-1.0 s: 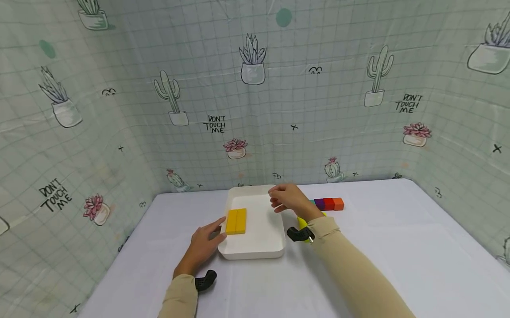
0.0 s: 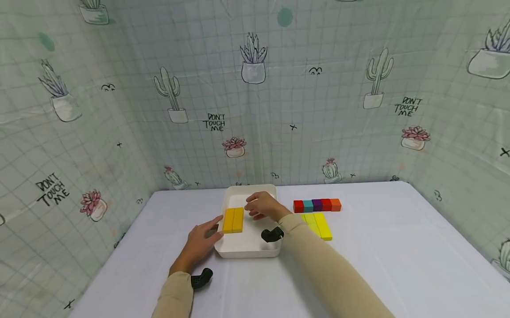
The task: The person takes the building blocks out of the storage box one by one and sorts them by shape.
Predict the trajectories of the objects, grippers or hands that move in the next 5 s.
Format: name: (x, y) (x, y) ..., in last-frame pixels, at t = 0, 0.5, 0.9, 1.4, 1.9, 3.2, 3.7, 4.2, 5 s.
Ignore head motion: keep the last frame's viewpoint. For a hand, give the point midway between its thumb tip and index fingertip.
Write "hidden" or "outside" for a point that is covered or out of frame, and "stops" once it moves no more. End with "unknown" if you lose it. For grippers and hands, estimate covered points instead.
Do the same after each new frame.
orange-yellow rectangular block: (237, 220) (237, 220) (239, 221) (240, 218) (241, 211) (270, 200) (294, 198) (322, 201) (338, 218)
right hand: (247, 204) (242, 209) (241, 213) (241, 212) (242, 203) (271, 191) (296, 187) (322, 190) (339, 208)

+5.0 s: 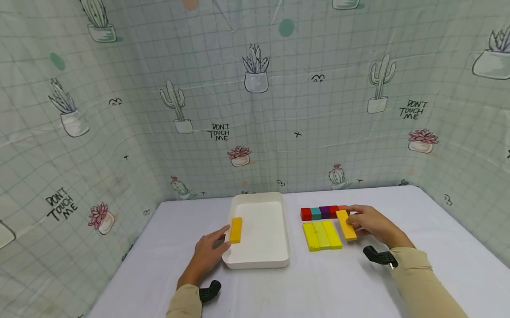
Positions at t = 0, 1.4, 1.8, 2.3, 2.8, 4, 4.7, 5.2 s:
orange-yellow rectangular block: (346, 224) (342, 235) stops
right hand: (347, 214) (341, 225) (342, 226) (342, 226) (311, 211) (245, 216) (240, 224) (241, 222)

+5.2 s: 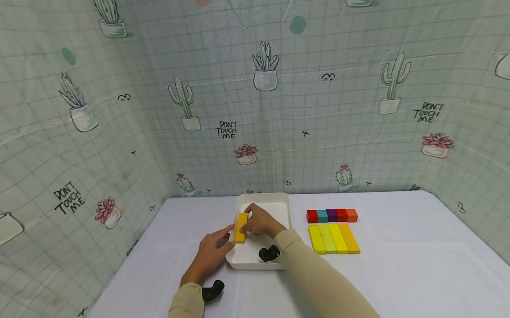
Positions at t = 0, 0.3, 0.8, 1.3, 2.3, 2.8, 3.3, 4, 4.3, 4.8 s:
orange-yellow rectangular block: (241, 228) (248, 224) (256, 217) (264, 214) (296, 211) (317, 208) (338, 210) (357, 220) (361, 229) (361, 234)
right hand: (245, 221) (251, 215) (260, 209) (268, 206) (299, 202) (321, 200) (341, 201) (358, 211) (362, 219) (361, 224)

